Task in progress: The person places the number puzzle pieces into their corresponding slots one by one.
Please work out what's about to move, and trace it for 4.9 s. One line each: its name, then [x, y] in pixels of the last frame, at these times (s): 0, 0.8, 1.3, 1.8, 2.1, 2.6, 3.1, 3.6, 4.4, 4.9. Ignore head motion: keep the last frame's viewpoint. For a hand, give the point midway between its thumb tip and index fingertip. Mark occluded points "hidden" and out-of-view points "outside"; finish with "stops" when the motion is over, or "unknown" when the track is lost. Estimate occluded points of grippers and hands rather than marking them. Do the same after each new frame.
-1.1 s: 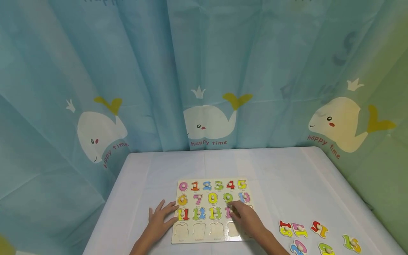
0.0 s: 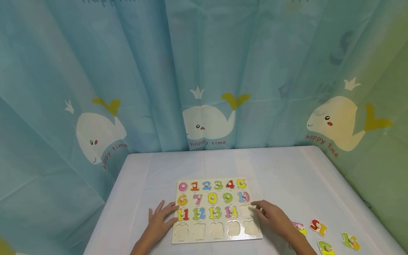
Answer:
orange and red number 15 piece: [318, 227] [318, 227] [318, 227] [316, 226] [311, 221] [267, 212] [246, 211] stops
right hand: [253, 209] [306, 214] [324, 222] [313, 224] [308, 219] [265, 209] [245, 205] [246, 207] [246, 212] [281, 206]

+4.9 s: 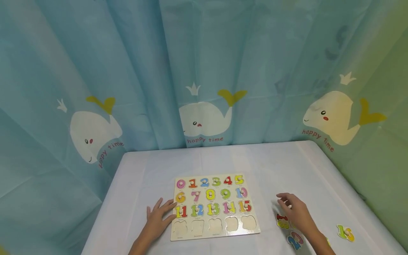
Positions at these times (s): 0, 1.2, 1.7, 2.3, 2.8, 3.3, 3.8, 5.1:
green and orange number 16 piece: [346, 233] [344, 231] [327, 224] [308, 217] [208, 222] [181, 227] stops
right hand: [278, 201] [348, 229] unknown

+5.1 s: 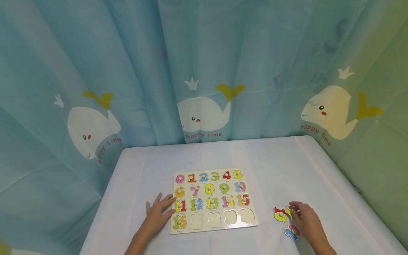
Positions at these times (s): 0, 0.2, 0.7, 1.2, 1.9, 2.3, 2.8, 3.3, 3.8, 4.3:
yellow and pink number 17 piece: [292, 212] [280, 210] [248, 212] [220, 217] [196, 220] stops
red and yellow number 18 piece: [280, 214] [280, 214] [280, 214] [280, 214] [280, 214] [280, 214] [280, 214] [279, 212] [240, 213] [212, 219]
right hand: [290, 210] [280, 207] [247, 208] [218, 214] [194, 219] [193, 219] [249, 207] [282, 212] [241, 210] [211, 216]

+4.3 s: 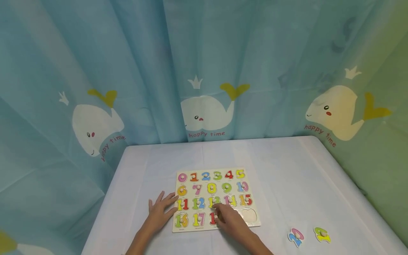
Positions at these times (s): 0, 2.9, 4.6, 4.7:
yellow and green number 19 piece: [323, 235] [323, 235] [312, 225] [299, 218]
blue and pink number 20 piece: [296, 237] [285, 228] [278, 226] [278, 226]
right hand: [214, 215] [284, 226] [307, 222] [297, 218]

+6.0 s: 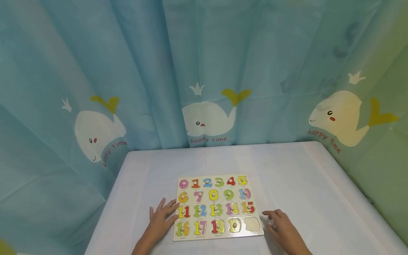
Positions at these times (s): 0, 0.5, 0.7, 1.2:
blue and pink number 20 piece: [281, 234] [281, 232] [272, 227] hidden
right hand: [263, 223] [279, 232] [271, 225] unknown

